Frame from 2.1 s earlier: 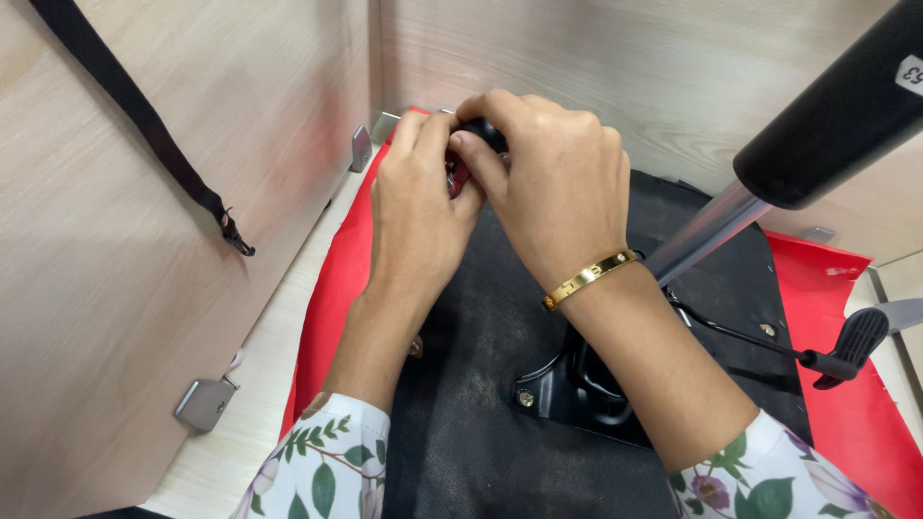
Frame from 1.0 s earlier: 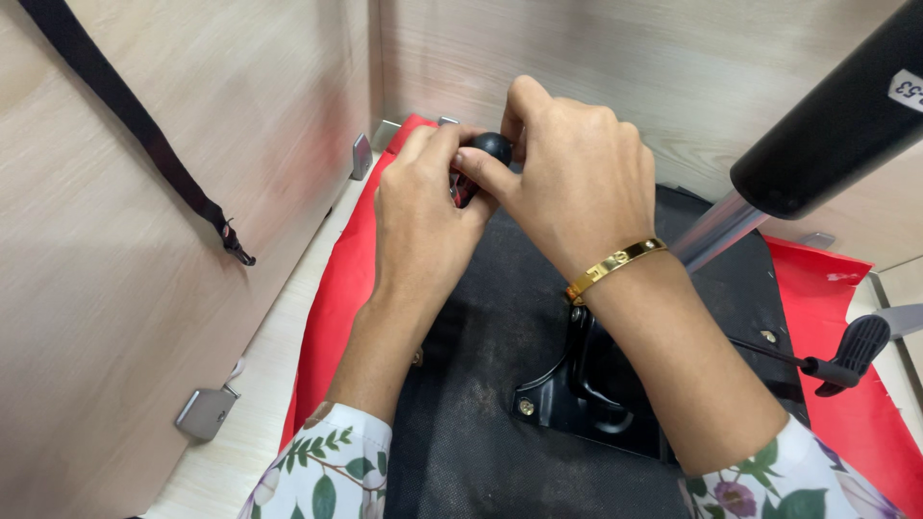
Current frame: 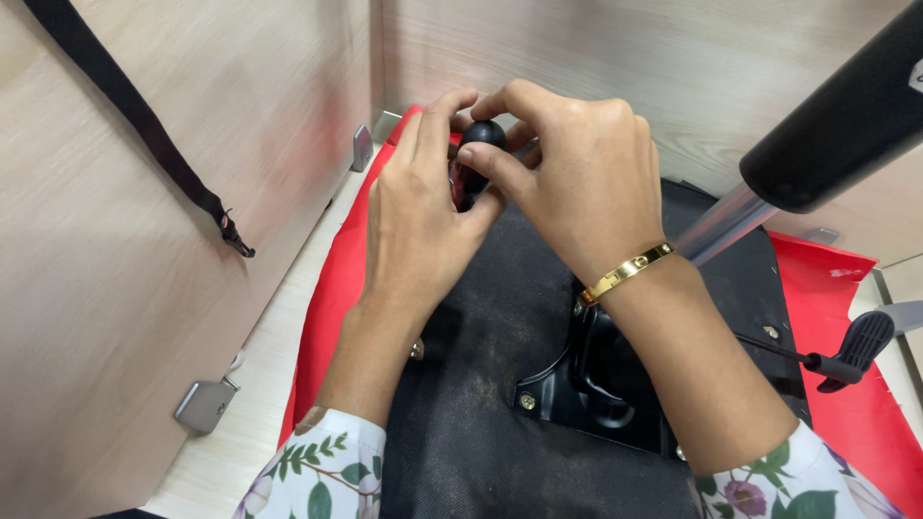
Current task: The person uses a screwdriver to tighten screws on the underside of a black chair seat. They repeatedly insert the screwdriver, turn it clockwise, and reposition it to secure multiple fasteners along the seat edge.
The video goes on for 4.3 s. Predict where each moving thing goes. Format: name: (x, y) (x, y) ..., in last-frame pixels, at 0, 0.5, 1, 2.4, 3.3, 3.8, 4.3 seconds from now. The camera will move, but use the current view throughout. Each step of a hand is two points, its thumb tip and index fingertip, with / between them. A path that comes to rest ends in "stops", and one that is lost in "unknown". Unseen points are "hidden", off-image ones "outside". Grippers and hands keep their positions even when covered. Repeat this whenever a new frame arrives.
left hand: (498, 187)/(467, 96) (500, 170)/(451, 57) (516, 181)/(457, 77) (495, 166)/(475, 67) (485, 168)/(469, 67) (491, 173)/(479, 83) (490, 173)/(477, 76)
right hand: (463, 148)/(482, 117) (474, 145)/(474, 126) (503, 139)/(497, 113) (492, 146)/(468, 116) (458, 150)/(503, 133) (472, 157)/(506, 133) (470, 159)/(508, 139)

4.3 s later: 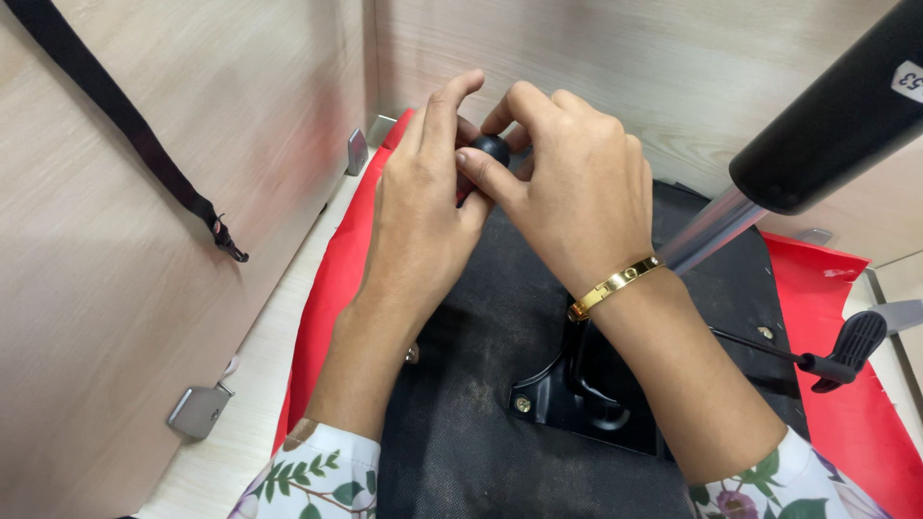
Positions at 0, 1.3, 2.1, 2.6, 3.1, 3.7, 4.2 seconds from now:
left hand: (487, 175)/(473, 78) (494, 171)/(468, 89) (484, 177)/(458, 77) (500, 176)/(470, 82) (500, 176)/(469, 111) (475, 170)/(480, 117) (483, 171)/(460, 80)
right hand: (467, 161)/(505, 142) (494, 160)/(475, 124) (470, 164)/(491, 138) (479, 157)/(517, 138) (475, 162)/(514, 147) (472, 152)/(499, 133) (460, 160)/(482, 129)

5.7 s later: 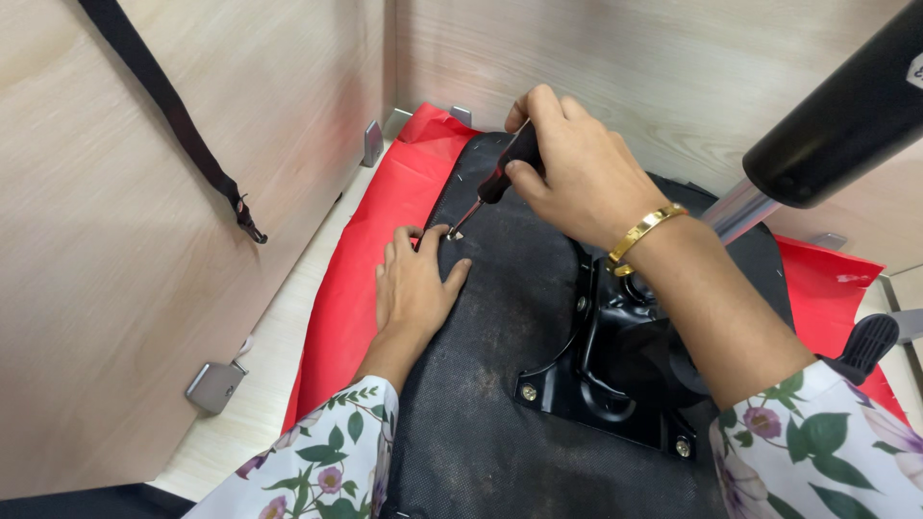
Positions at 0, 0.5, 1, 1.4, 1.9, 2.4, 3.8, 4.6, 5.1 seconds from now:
black and red screwdriver: (502, 174) (491, 170) (485, 170) (478, 168) (478, 171) (488, 167) (488, 173) (479, 153) (486, 157)
left hand: (465, 267)/(441, 230) (466, 266)/(440, 229) (466, 267)/(440, 231) (467, 266)/(441, 230) (465, 266)/(441, 231) (465, 263)/(445, 235) (463, 262)/(446, 231) (490, 179)/(484, 145) (520, 165)/(513, 155)
right hand: (506, 163)/(517, 118) (485, 142)/(538, 115) (484, 151)/(493, 117) (460, 136)/(502, 105) (483, 142)/(521, 96) (472, 135)/(526, 112) (484, 155)/(516, 125) (482, 132)/(507, 94) (470, 118)/(529, 100)

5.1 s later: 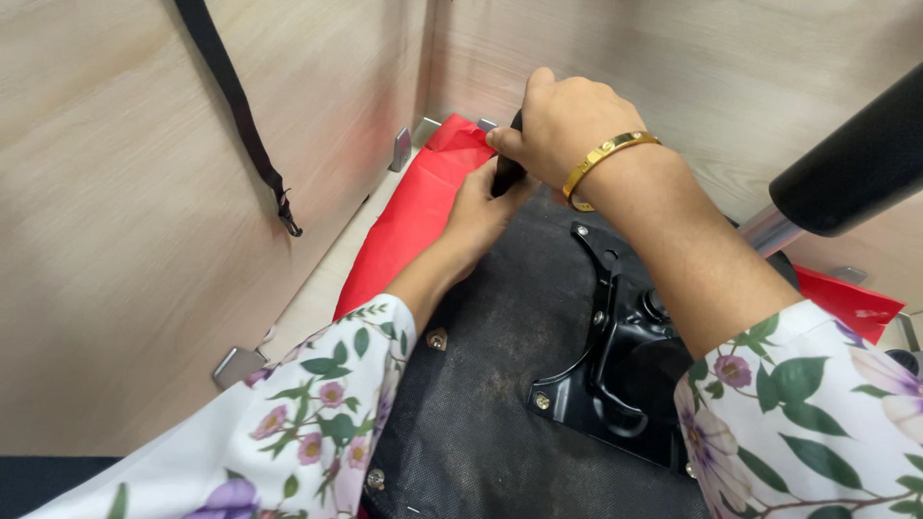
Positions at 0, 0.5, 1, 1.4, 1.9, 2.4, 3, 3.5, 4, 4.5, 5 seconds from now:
black and red screwdriver: (508, 172) (470, 174) (491, 164) (512, 171) (499, 193) (541, 193) (519, 202) (502, 183) (498, 193) (523, 201) (510, 200)
left hand: (540, 181)/(533, 170) (500, 190)/(495, 197) (517, 173)/(501, 145) (536, 181)/(508, 134) (521, 214)/(511, 164) (484, 266)/(471, 233) (476, 269)/(467, 248) (473, 274)/(464, 251) (474, 275)/(467, 252) (479, 273)/(472, 251) (479, 276)/(474, 252)
right hand: (495, 133)/(552, 118) (453, 163)/(493, 122) (481, 145)/(509, 101) (499, 128)/(559, 112) (494, 161)/(502, 147) (544, 163)/(572, 134) (529, 192)/(546, 146) (501, 155)/(514, 113) (500, 166)/(514, 123) (524, 179)/(555, 143) (510, 179)/(531, 147)

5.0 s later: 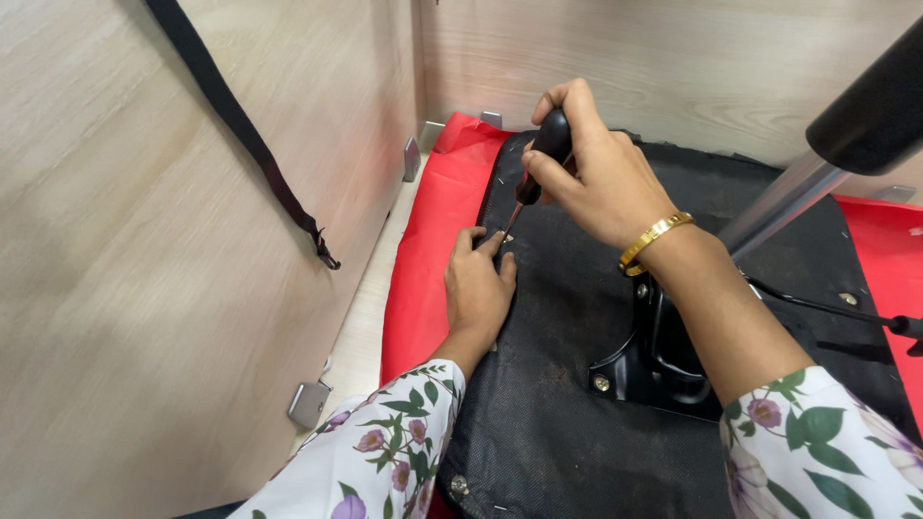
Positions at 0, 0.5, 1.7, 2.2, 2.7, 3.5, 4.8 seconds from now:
left hand: (508, 257)/(500, 234) (512, 259)/(500, 234) (513, 256)/(499, 232) (509, 256)/(504, 237) (514, 250)/(503, 230) (518, 247)/(505, 234) (551, 190)/(536, 175)
right hand: (531, 156)/(548, 121) (532, 145)/(589, 120) (527, 137)/(532, 88) (559, 112)/(550, 105) (518, 120)/(532, 111) (553, 121)/(563, 103) (558, 128)/(547, 89)

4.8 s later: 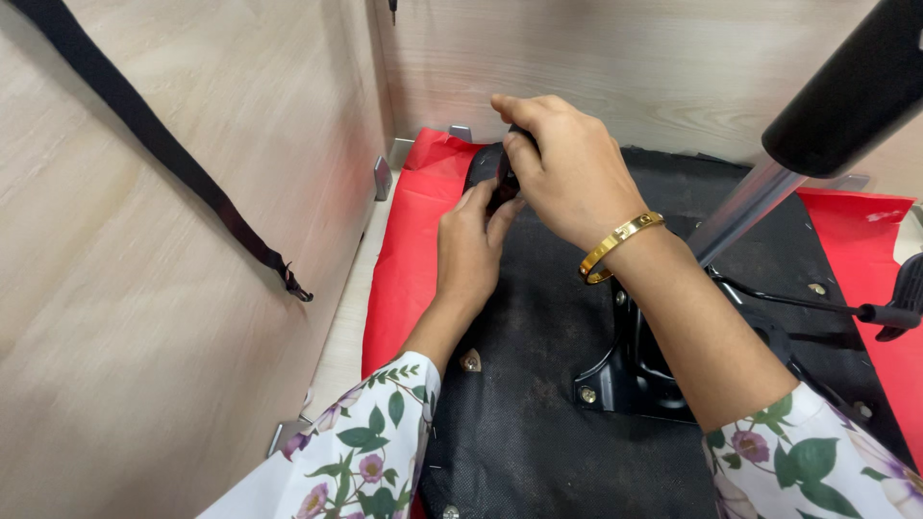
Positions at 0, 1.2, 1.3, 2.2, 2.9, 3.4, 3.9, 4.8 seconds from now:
black and red screwdriver: (505, 185) (505, 169) (506, 170) (495, 169) (507, 161) (487, 168) (495, 173) (489, 166)
left hand: (516, 197)/(499, 183) (532, 179)/(520, 175) (530, 175)/(522, 183) (519, 174)/(509, 161) (536, 170)/(515, 160) (512, 164)/(505, 152) (519, 164)/(510, 138) (525, 164)/(502, 139)
right hand: (514, 137)/(500, 98) (478, 179)/(496, 141) (481, 175)/(484, 124) (480, 183)/(488, 136) (485, 175)/(521, 134) (496, 184)/(467, 129) (487, 189)/(466, 130) (485, 165)/(475, 132)

